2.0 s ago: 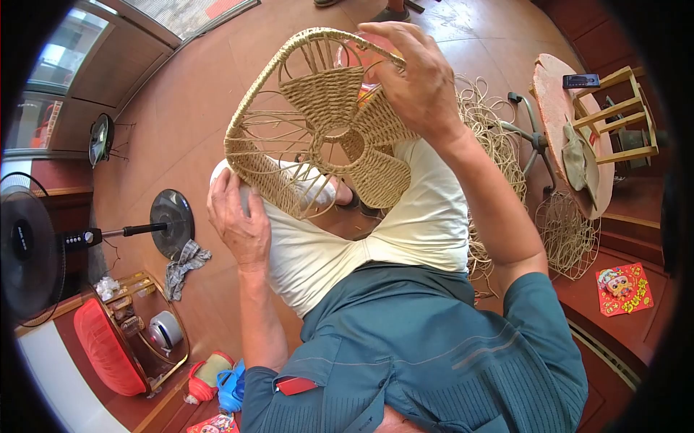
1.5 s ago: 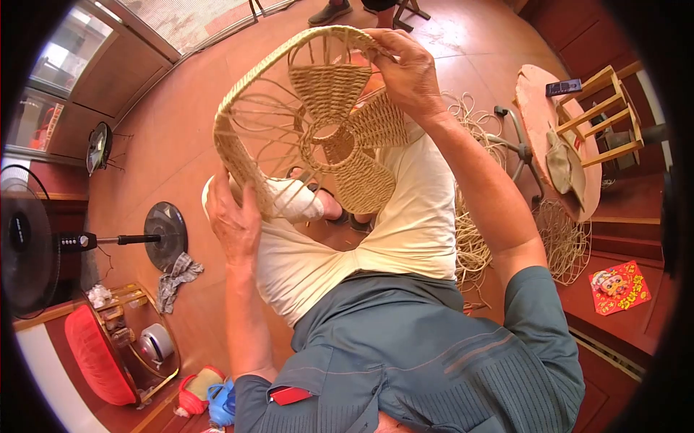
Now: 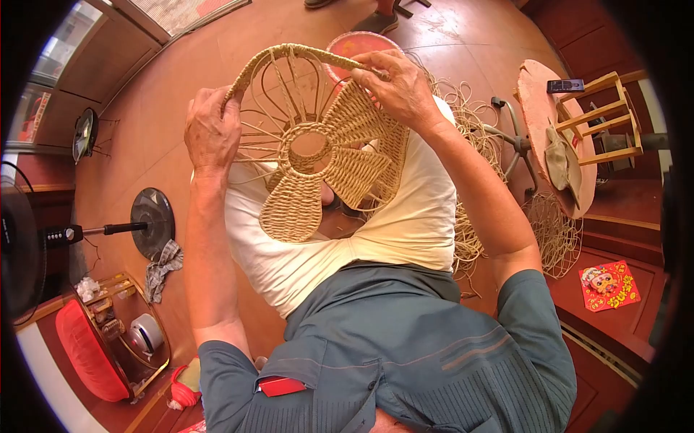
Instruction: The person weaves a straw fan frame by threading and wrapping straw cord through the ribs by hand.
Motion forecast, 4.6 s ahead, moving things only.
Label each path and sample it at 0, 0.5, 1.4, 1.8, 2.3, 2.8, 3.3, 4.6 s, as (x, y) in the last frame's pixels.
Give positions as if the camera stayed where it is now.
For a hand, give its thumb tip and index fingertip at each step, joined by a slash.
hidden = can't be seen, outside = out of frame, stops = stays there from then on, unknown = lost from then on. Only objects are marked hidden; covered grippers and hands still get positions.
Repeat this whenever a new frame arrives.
woven straw fan frame: (314, 141) (315, 141) (316, 142) (314, 140) (308, 141) (304, 137) (282, 142) (269, 146)
left hand: (232, 97)/(232, 91) (240, 99)/(235, 88) (253, 96)/(250, 84) (249, 98)/(245, 86) (237, 102)/(235, 88) (222, 110)/(218, 94) (192, 167)/(185, 157) (185, 175)/(177, 171)
right hand: (354, 74)/(356, 61) (342, 69)/(343, 55) (354, 70)/(356, 60) (353, 74)/(354, 61) (350, 71)/(350, 58) (371, 59)/(367, 55) (463, 171)/(462, 169) (429, 159)/(433, 152)

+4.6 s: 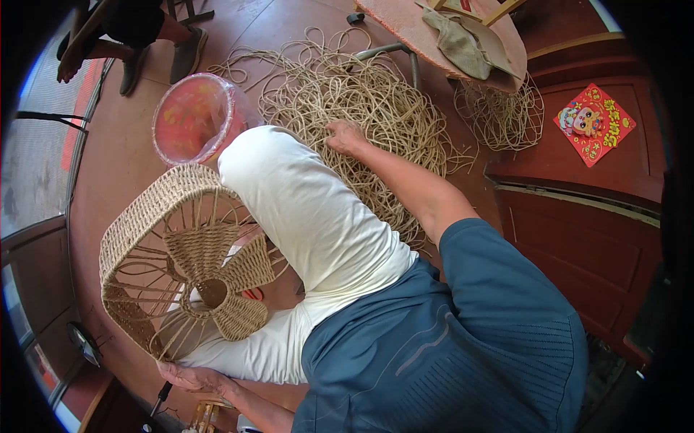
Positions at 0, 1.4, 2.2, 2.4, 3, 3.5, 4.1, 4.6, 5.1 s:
length of straw cord: hidden (283, 248) (297, 264) (296, 271) (287, 276) (271, 296) (298, 302) (292, 297) (335, 301)
left hand: (163, 366)/(158, 358) (173, 368)/(183, 357) (156, 415)/(153, 407) (156, 421)/(147, 411) (162, 410)/(146, 397) (157, 425)/(146, 413) outside (198, 432)/(202, 428) (173, 413)/(170, 408)
right hand: (325, 140)/(325, 128) (400, 97)/(392, 92) (410, 84)/(406, 85) (415, 77)/(409, 78) (384, 102)/(361, 87) (376, 203)/(367, 193) (400, 131)/(398, 129) (403, 88)/(396, 87) (369, 130)/(354, 123)

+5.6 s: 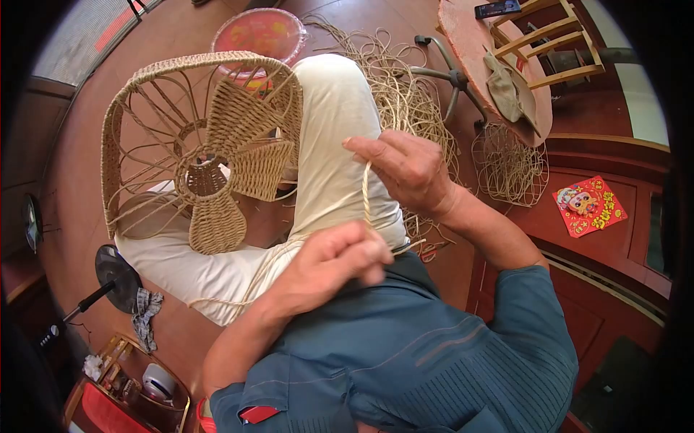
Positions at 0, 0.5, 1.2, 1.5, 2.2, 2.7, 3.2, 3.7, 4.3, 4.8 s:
length of straw cord: (367, 208) (289, 241) (179, 242) (190, 270) (115, 212) (131, 178) (127, 235) (127, 224) (127, 232) (129, 220)
left hand: (378, 248)/(385, 254) (96, 286)/(110, 287) (105, 293)/(123, 297) (118, 282)/(108, 256) (120, 226)/(112, 217) (123, 192)/(120, 185) (170, 161)/(162, 147) (176, 152)/(169, 137) (148, 136)/(143, 128) (176, 162)/(170, 149)
right hand: (367, 159)/(351, 143) (397, 117)/(395, 115) (273, 199)/(268, 195) (249, 218)/(253, 210) (162, 163)/(137, 152) (165, 155)/(133, 148) (186, 127)/(175, 125) (160, 115)/(147, 109) (173, 120)/(170, 116) (190, 107)/(188, 101)

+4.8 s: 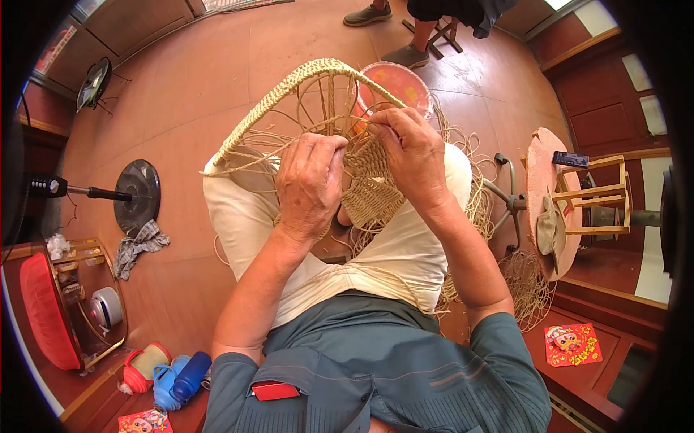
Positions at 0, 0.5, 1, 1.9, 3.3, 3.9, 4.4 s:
length of straw cord: (258, 162) (263, 159) (259, 157) (265, 150) (349, 124) (342, 137) (332, 146)
left hand: (336, 153)/(341, 140) (344, 149)/(348, 128) (339, 141)/(345, 127) (351, 138)/(351, 123) (349, 108)/(340, 111) (335, 143)/(337, 134) (309, 148)/(314, 129)
right hand: (377, 125)/(378, 120) (379, 122)/(380, 101) (391, 126)/(388, 102) (375, 127)/(374, 101) (357, 133)/(361, 135) (355, 147)/(354, 142) (358, 163)/(360, 144)

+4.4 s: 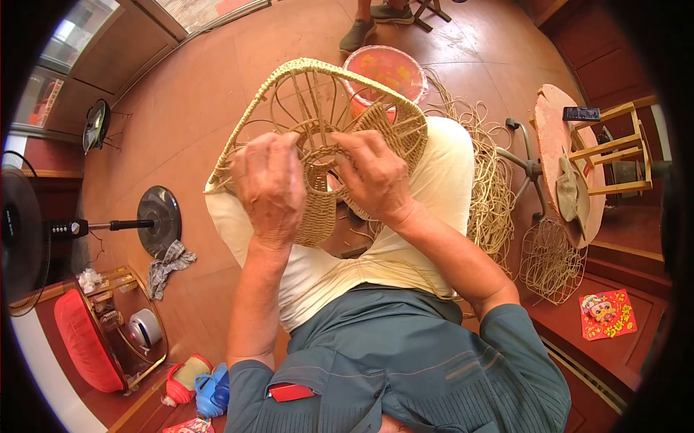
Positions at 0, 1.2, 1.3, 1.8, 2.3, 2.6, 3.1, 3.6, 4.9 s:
length of straw cord: (312, 146) (294, 184) (274, 181) (281, 183) (300, 168) (234, 133) (296, 143) (278, 159) (253, 209)
left hand: (291, 152)/(290, 134) (281, 205)/(273, 208) (259, 197)/(254, 203) (262, 207)/(259, 213) (287, 188)/(282, 192) (226, 183)/(221, 174) (291, 133)/(280, 134) (277, 192)/(272, 182) (188, 249)/(189, 245)
right hand: (344, 157)/(339, 138) (331, 160)/(332, 144) (331, 159)/(333, 144) (318, 161)/(317, 148) (305, 161)/(307, 149) (303, 152)/(309, 146) (305, 158)/(305, 150) (299, 161)/(308, 152) (305, 152)/(312, 153)

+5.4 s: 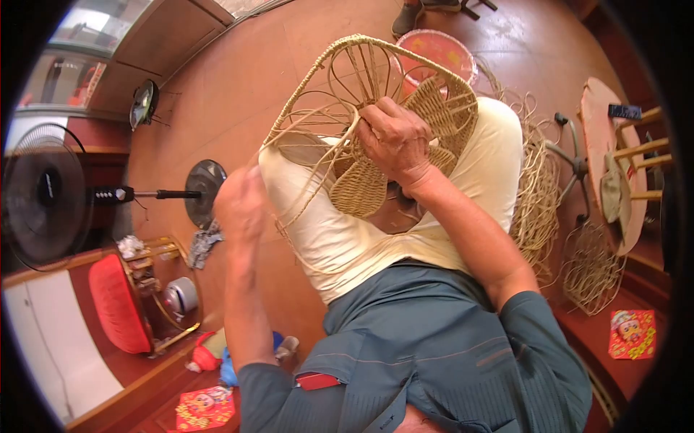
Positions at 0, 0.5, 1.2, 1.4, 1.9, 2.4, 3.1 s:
woven straw fan frame: (374, 123) (380, 125) (371, 130) (369, 136) (364, 131) (364, 122) (367, 122)
length of straw cord: (314, 179) (238, 224) (336, 168) (291, 208) (302, 219) (299, 179) (299, 165)
left hand: (253, 170)/(253, 181) (184, 362)/(189, 365) (318, 204)/(319, 193) (203, 231)/(209, 223) (369, 221)/(372, 204) (357, 115)/(355, 114) (356, 120)/(359, 115)
right hand: (361, 120)/(365, 121) (362, 120)/(369, 123) (359, 119)/(363, 120) (362, 120)/(364, 116) (362, 109)/(366, 105) (353, 90)/(359, 82) (370, 101)/(351, 67)

